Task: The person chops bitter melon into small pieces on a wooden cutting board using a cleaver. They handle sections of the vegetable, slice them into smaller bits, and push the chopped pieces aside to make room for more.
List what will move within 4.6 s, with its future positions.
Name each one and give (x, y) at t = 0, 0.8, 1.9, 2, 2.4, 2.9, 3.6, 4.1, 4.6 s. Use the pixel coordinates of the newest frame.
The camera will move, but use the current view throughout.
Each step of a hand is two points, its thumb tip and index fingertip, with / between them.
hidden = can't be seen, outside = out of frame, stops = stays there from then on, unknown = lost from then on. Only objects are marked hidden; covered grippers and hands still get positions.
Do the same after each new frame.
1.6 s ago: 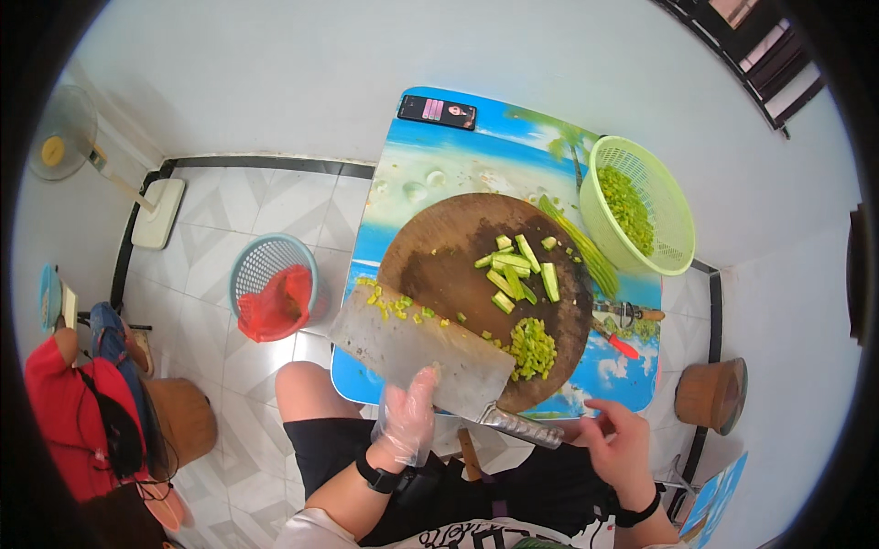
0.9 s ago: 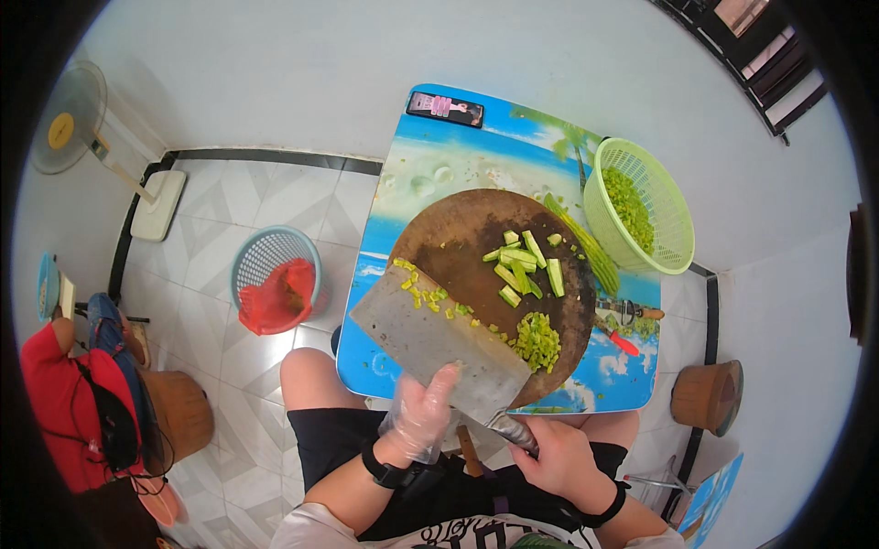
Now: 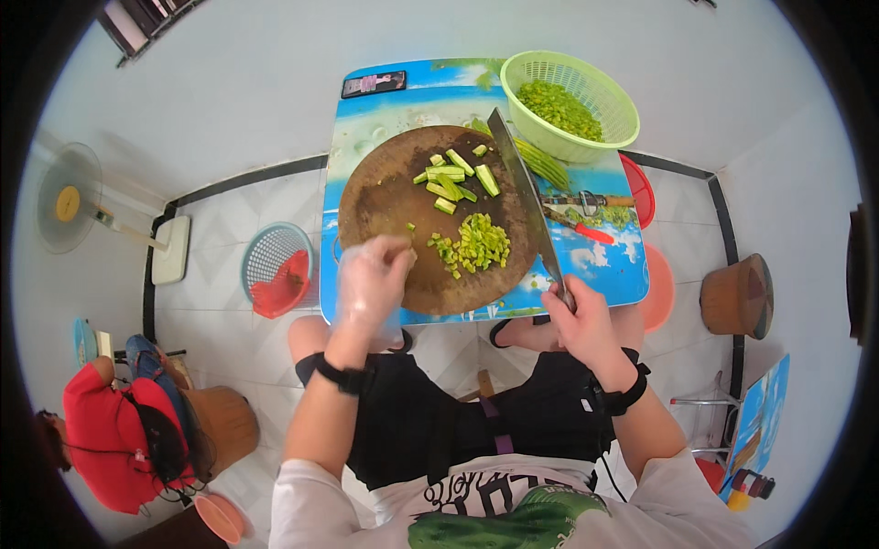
steel cleaver: (529, 203) (554, 249) (463, 270) (467, 263) (458, 262) (448, 257) (445, 254) (467, 280) (446, 258)
bitter melon section: hidden (382, 206) (393, 256) (401, 251) (417, 269) (432, 262) stops
left hand: (409, 251)/(404, 246) (378, 205)/(371, 211) (391, 261)/(386, 256) (402, 259)/(396, 253) (411, 274)/(406, 262) (428, 269)/(418, 263) stops
right hand: (541, 297)/(551, 302) (559, 326)/(563, 346) (481, 318)/(498, 340) (486, 313)/(501, 335) (481, 320)/(498, 341) (475, 317)/(497, 338) (473, 311)/(494, 332) (501, 341)/(518, 361) (476, 313)/(498, 333)

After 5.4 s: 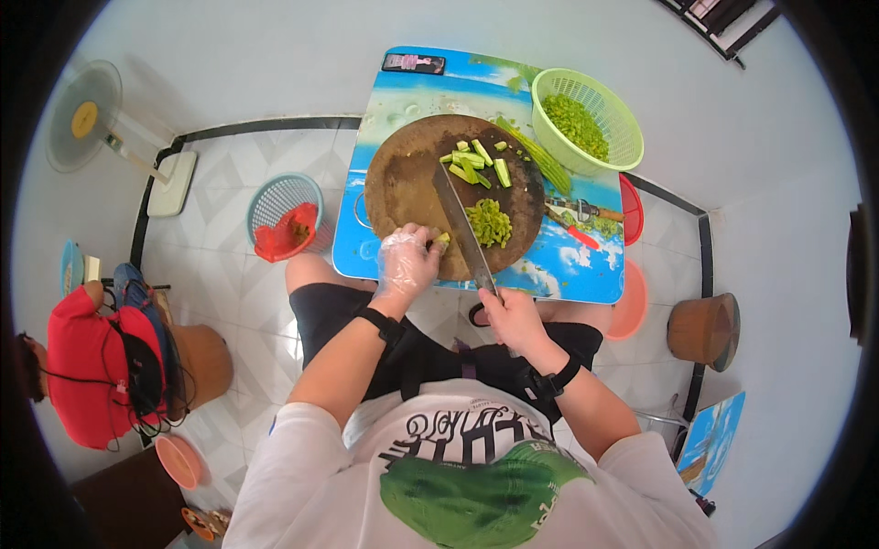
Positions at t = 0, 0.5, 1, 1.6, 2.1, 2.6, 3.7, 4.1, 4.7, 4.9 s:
left hand: (439, 244)/(432, 238) (441, 245)/(435, 239) (441, 246)/(437, 238) (442, 246)/(437, 239) (447, 244)/(439, 240) (450, 241)/(442, 237) (453, 239)/(450, 232) (443, 249)/(437, 245) (447, 242)/(439, 236) (447, 241)/(439, 236)
right hand: (481, 289)/(491, 312) (484, 287)/(495, 310) (480, 281)/(491, 304) (478, 278)/(488, 302) (488, 283)/(499, 307) (502, 284)/(515, 306) (499, 277)/(510, 299) (488, 288)/(497, 306) (487, 271)/(495, 294) (483, 272)/(493, 294)

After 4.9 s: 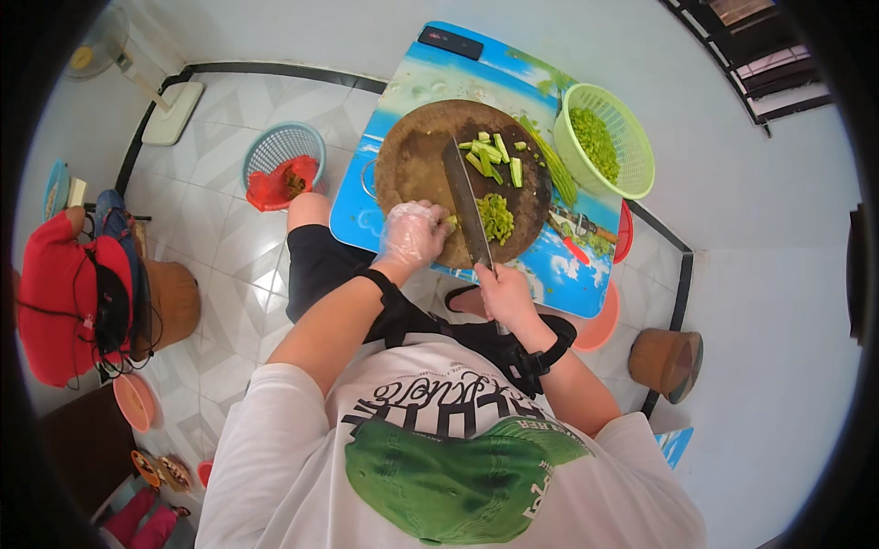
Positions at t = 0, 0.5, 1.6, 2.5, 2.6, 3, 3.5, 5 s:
steel cleaver: (467, 211) (467, 211) (464, 200) (465, 209) (465, 210) (473, 240) (469, 205) (477, 250)
right hand: (477, 265)/(481, 288) (477, 266)/(481, 291) (471, 252)/(477, 279) (474, 265)/(478, 288) (474, 267)/(478, 290) (483, 294)/(481, 316) (477, 257)/(482, 282) (488, 308)/(496, 334)

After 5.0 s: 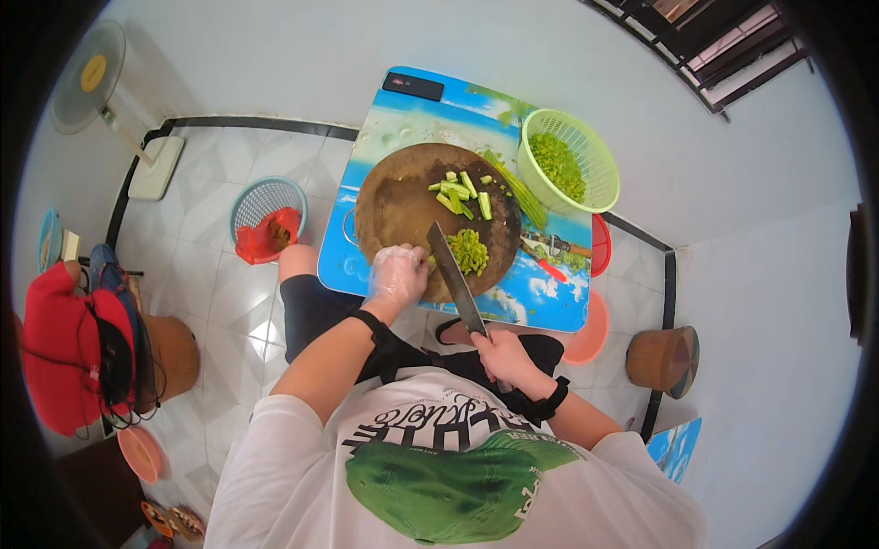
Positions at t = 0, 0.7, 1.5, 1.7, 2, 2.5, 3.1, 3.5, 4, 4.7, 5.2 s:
steel cleaver: (456, 283) (444, 250) (440, 247) (444, 254) (451, 274) (443, 241) (444, 246) (439, 247) (438, 247) (443, 260) (448, 243)
left hand: (427, 266)/(420, 261) (426, 264)/(418, 260) (426, 264)/(418, 261) (427, 264)/(418, 260) (426, 266)/(419, 262) (425, 265)/(420, 260) (424, 264)/(418, 261) (425, 264)/(418, 262) (425, 264)/(418, 261) (425, 265)/(419, 262) (403, 259)/(400, 256)
right hand: (472, 335)/(483, 358) (456, 297)/(466, 319) (453, 295)/(461, 316) (457, 302)/(462, 325) (465, 322)/(470, 347) (456, 289)/(461, 313) (456, 296)/(460, 314) (453, 298)/(458, 317) (452, 296)/(458, 317) (457, 308)/(464, 334) (455, 293)/(460, 316)

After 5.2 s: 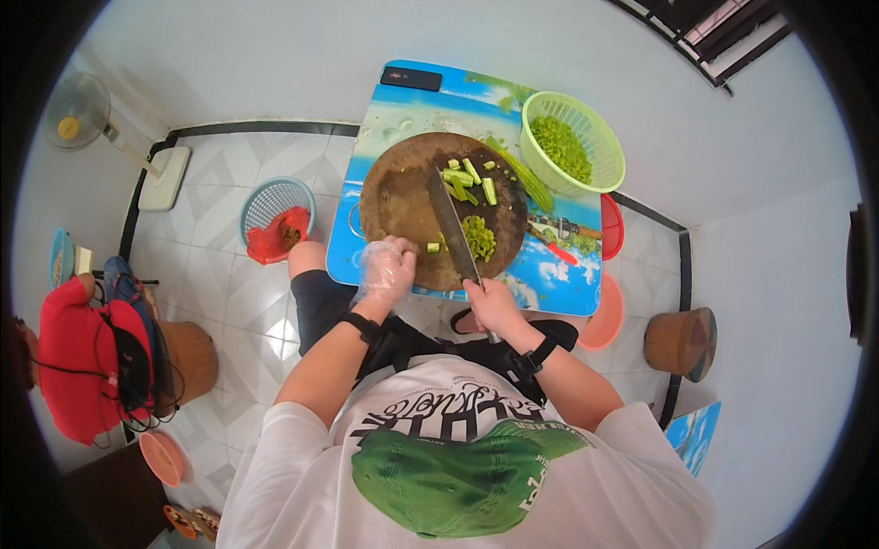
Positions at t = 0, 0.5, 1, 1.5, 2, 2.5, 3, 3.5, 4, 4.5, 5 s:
steel cleaver: (455, 232) (449, 246) (449, 241) (451, 237) (449, 237) (459, 261) (448, 224) (445, 232) (447, 233) (448, 237) (458, 256)
left hand: (411, 250)/(408, 248) (423, 245)/(415, 246) (431, 249)/(424, 248) stops
right hand: (465, 281)/(471, 304) (462, 294)/(468, 316) (461, 288)/(470, 310) (466, 286)/(473, 307) (463, 286)/(473, 309) (478, 308)/(489, 333) (463, 269)/(471, 293) (464, 281)/(472, 300) (465, 280)/(476, 301) (466, 283)/(476, 306) (477, 304)/(479, 326)

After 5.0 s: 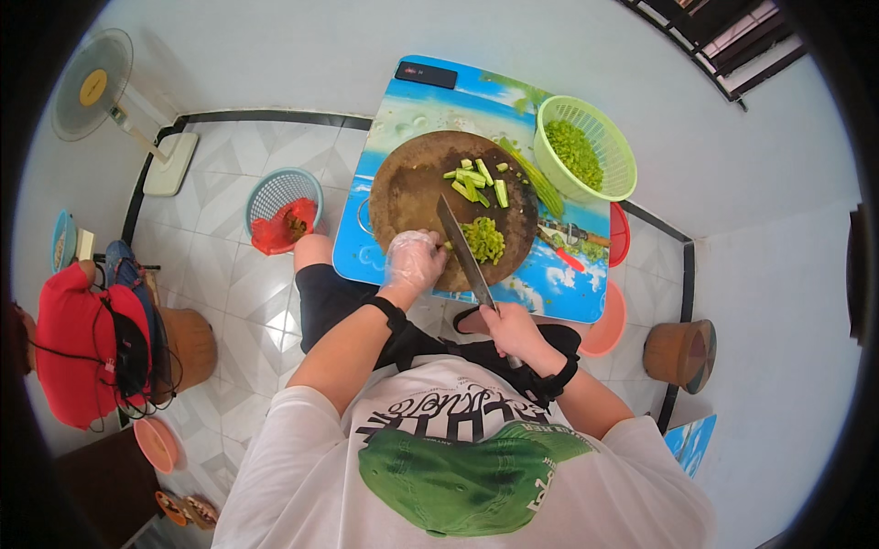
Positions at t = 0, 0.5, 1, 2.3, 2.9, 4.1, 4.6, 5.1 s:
steel cleaver: (466, 257) (455, 239) (457, 237) (468, 269) (453, 230) (456, 260) (454, 237) (451, 240)
right hand: (482, 306)/(483, 329) (468, 288)/(474, 312) (467, 285)/(476, 303) (482, 317)/(488, 344) (463, 273)/(470, 296) (470, 307)/(479, 328) (466, 284)/(473, 303) (463, 287)/(470, 302)

